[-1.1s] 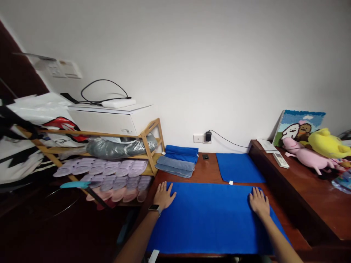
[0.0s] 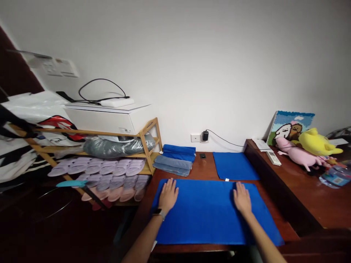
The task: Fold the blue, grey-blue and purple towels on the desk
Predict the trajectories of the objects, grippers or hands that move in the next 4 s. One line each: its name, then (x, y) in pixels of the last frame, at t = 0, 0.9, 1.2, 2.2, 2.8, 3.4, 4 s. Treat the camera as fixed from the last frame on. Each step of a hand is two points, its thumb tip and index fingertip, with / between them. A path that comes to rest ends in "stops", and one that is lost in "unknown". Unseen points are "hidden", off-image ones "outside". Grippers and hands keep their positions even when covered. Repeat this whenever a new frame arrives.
left hand: (175, 187)/(173, 180) (161, 211)/(160, 199) (156, 223)/(154, 208) (196, 194)/(197, 185) (167, 190)/(164, 181) (193, 189)/(193, 181) (169, 186)/(165, 179)
right hand: (239, 189)/(242, 184) (254, 210)/(254, 201) (233, 211)/(232, 199) (202, 193)/(202, 185) (245, 190)/(248, 184) (207, 190)/(208, 182) (250, 190)/(252, 186)

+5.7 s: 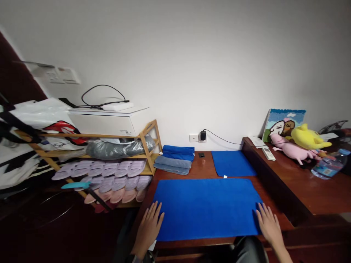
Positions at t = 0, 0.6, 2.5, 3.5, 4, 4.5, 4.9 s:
bright blue towel: (206, 207) (206, 207) (203, 207) (174, 214) (176, 213) (168, 215) (137, 225)
left hand: (162, 214)/(162, 202) (169, 186)/(167, 178) (270, 225)/(271, 229) (142, 237)/(145, 242) (144, 238)/(148, 239) (138, 231)/(138, 235) (112, 222)/(111, 218)

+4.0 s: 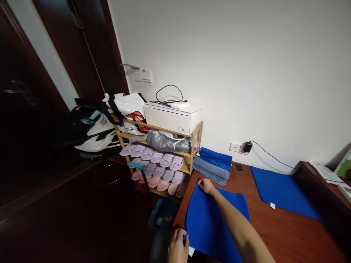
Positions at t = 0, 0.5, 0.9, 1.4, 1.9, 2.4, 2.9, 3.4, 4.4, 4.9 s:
bright blue towel: (216, 222) (218, 224) (220, 230) outside outside (250, 246) (234, 224) (237, 222) stops
left hand: (184, 234)/(187, 237) (187, 228)/(184, 231) (185, 216)/(178, 209) (222, 212)/(213, 201) (229, 244)/(220, 235) (221, 189)/(217, 187) (215, 182)/(217, 184) (226, 190)/(228, 186) (225, 203)/(224, 193) (216, 213)/(216, 200)
right hand: (199, 185)/(197, 185) (209, 177)/(209, 177) (269, 194)/(260, 189) (349, 243)/(319, 218) outside (280, 206)/(274, 206) (256, 193)/(251, 193) (233, 191)/(230, 184) (248, 206)/(250, 198) (252, 225)/(255, 215)

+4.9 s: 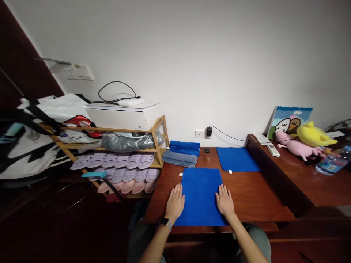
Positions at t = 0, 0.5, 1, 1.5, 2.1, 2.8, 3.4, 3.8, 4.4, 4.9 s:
left hand: (186, 195)/(185, 185) (189, 205)/(189, 193) (196, 202)/(196, 191) (200, 197)/(200, 187) (198, 190)/(198, 181) (193, 178)/(193, 170) (189, 177)/(186, 170) (181, 183)/(178, 175) (202, 195)/(201, 186) (196, 199)/(196, 188)
right hand: (215, 194)/(217, 186) (212, 198)/(213, 188) (209, 202)/(211, 192) (206, 194)/(208, 186) (212, 187)/(214, 179) (213, 176)/(215, 169) (215, 176)/(217, 170) (211, 196)/(212, 187) (214, 195)/(218, 187) (209, 193)/(210, 184)

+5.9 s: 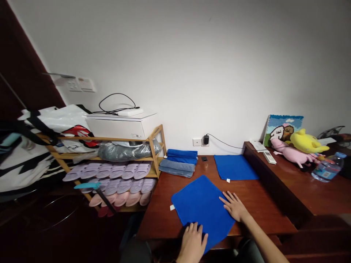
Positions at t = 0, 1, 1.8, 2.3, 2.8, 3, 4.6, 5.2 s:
bright blue towel: (205, 210) (217, 211) (230, 164) (235, 167) stops
grey-blue towel: (177, 168) (177, 168) (177, 168) (177, 168) (177, 168) (177, 169) (203, 208) (202, 209)
right hand: (225, 204)/(220, 196) (244, 198)/(241, 195) (243, 156)/(242, 150) (247, 179)/(246, 176) (191, 181)/(188, 181) (182, 176)/(180, 176) unknown

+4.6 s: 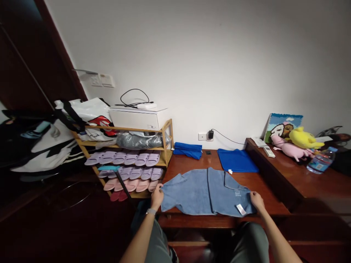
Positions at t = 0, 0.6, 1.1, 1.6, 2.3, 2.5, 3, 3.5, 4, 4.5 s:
left hand: (161, 190)/(163, 187) (167, 187)/(171, 185) (170, 175)/(172, 173) (174, 174)/(176, 171) (172, 183)/(172, 177) (162, 201)/(162, 195) (157, 208)/(158, 200) (162, 191)/(165, 185) (175, 176)/(174, 171) (175, 176)/(174, 170)

